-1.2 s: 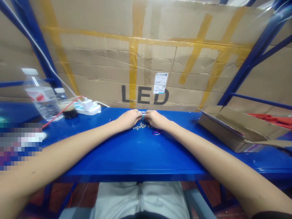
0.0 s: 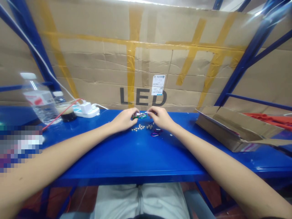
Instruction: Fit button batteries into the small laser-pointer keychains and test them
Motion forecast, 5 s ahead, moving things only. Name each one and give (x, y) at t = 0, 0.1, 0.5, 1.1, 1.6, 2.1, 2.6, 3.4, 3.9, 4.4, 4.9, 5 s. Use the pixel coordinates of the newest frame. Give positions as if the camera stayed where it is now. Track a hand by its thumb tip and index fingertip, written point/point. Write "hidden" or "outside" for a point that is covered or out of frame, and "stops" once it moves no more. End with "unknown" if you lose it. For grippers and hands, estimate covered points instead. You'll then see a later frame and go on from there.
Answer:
green laser-pointer keychain: (136, 116) (137, 116) (141, 116) (143, 119) stops
left hand: (136, 118)/(139, 115) (136, 118)/(139, 114) (141, 117)/(141, 112) (132, 101)/(141, 112) (127, 98)/(140, 109) (127, 99)/(140, 109) (127, 99)/(140, 109) (127, 98)/(139, 109) (127, 98)/(140, 109) (128, 98)/(140, 109) (141, 120)/(141, 117) (140, 122)/(140, 119)
right hand: (149, 112)/(147, 115) (150, 112)/(148, 114) (145, 121)/(144, 117) (146, 121)/(144, 122) (145, 122)/(144, 123) (145, 123)/(144, 124) (145, 123)/(144, 124) (145, 123)/(143, 123) (145, 123)/(142, 122) (145, 123)/(141, 123) (145, 121)/(143, 119) (144, 121)/(144, 119)

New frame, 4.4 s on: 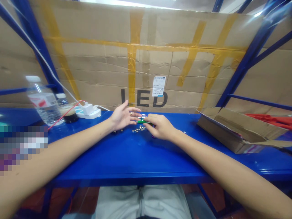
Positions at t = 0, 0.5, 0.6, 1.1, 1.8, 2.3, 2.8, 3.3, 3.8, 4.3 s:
green laser-pointer keychain: (143, 122) (145, 120) (144, 120) (139, 118) (141, 116) (141, 115) (141, 116) (142, 119) (137, 118) (138, 118)
left hand: (128, 100)/(140, 111) (141, 122)/(142, 118) (141, 123)/(141, 120) (134, 119)/(134, 120) (131, 101)/(137, 107) (123, 98)/(136, 105) (128, 99)/(138, 108) (138, 121)/(138, 121) (133, 118)/(133, 118) (134, 120)/(132, 120)
right hand: (145, 124)/(142, 124) (146, 122)/(144, 120) (145, 123)/(145, 120) (145, 120)/(141, 118) (142, 118)/(141, 118) (142, 118)/(141, 118) (142, 119)/(141, 118) (143, 122)/(142, 120) (143, 119)/(143, 120) (144, 119)/(145, 121)

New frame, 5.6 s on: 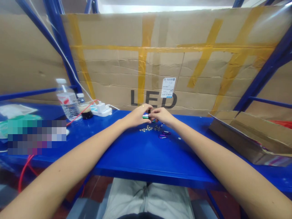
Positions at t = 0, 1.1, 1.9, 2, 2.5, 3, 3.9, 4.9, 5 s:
left hand: (151, 121)/(152, 112) (136, 126)/(140, 126) (139, 122)/(140, 123) (143, 119)/(144, 119) (148, 116)/(148, 115) (149, 115)/(150, 115) (150, 114)/(151, 114) (144, 112)/(151, 108) (144, 111)/(150, 110)
right hand: (149, 115)/(150, 117) (149, 120)/(148, 120) (150, 121)/(146, 122) (151, 120)/(146, 120) (151, 117)/(146, 115) (152, 116)/(149, 115) stops

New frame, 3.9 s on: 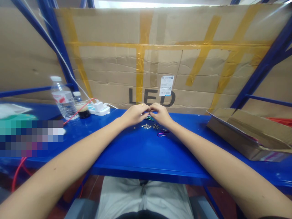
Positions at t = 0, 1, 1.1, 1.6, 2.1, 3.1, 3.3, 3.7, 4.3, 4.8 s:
left hand: (148, 113)/(149, 113) (142, 110)/(149, 106) (142, 110)/(148, 108) (134, 130)/(137, 127) (133, 127)/(135, 127) (131, 122)/(136, 123) (132, 122)/(134, 122) (139, 119)/(140, 120) (146, 117)/(147, 117) (141, 124)/(141, 125)
right hand: (151, 112)/(148, 112) (151, 112)/(148, 111) (150, 113)/(147, 111) (148, 118)/(144, 117) (147, 120)/(145, 119) (149, 120)/(144, 120) (149, 120)/(144, 120) (149, 120)/(143, 119) (148, 120)/(143, 118) (148, 120)/(145, 119)

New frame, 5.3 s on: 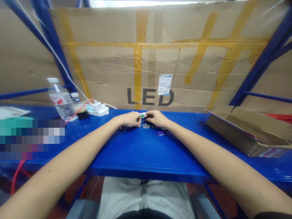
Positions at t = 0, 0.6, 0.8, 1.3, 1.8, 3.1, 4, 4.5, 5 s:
purple laser-pointer keychain: (146, 116) (146, 116) (146, 116) (146, 116) (145, 112) (149, 107) (149, 110) stops
left hand: (139, 126)/(139, 126) (141, 117)/(142, 117) (143, 115)/(146, 114) (143, 117)/(146, 115) (145, 113)/(143, 113) (148, 112)/(150, 109) (148, 110)/(150, 112) (151, 113)/(152, 115) (150, 111)/(151, 113)
right hand: (147, 119)/(145, 119) (147, 119)/(144, 119) (147, 120)/(143, 119) (146, 120)/(142, 118) (145, 115)/(144, 117) (154, 106)/(153, 108) (151, 110)/(153, 115) (153, 113)/(156, 115) (154, 111)/(157, 111)

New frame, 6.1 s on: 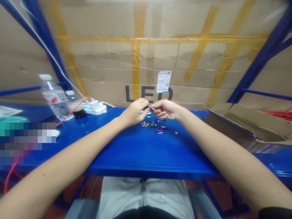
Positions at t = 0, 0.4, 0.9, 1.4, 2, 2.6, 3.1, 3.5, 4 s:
purple laser-pointer keychain: (150, 107) (148, 104) (148, 103) (143, 110) (141, 110) (141, 113) stops
keychain end cap with blue carabiner: (158, 121) (158, 121) (158, 121) (158, 120) (160, 117) (147, 117) stops
left hand: (149, 108)/(149, 111) (148, 105)/(147, 107) (148, 105)/(147, 107) (143, 108)/(146, 106) (141, 110)/(144, 110) (140, 115)/(142, 114) (140, 114)/(145, 116) stops
right hand: (151, 109)/(155, 109) (149, 102)/(155, 110) (147, 100)/(154, 107) (160, 118)/(164, 118) (162, 115)/(161, 116) (149, 116)/(147, 119) (150, 115)/(146, 118) stops

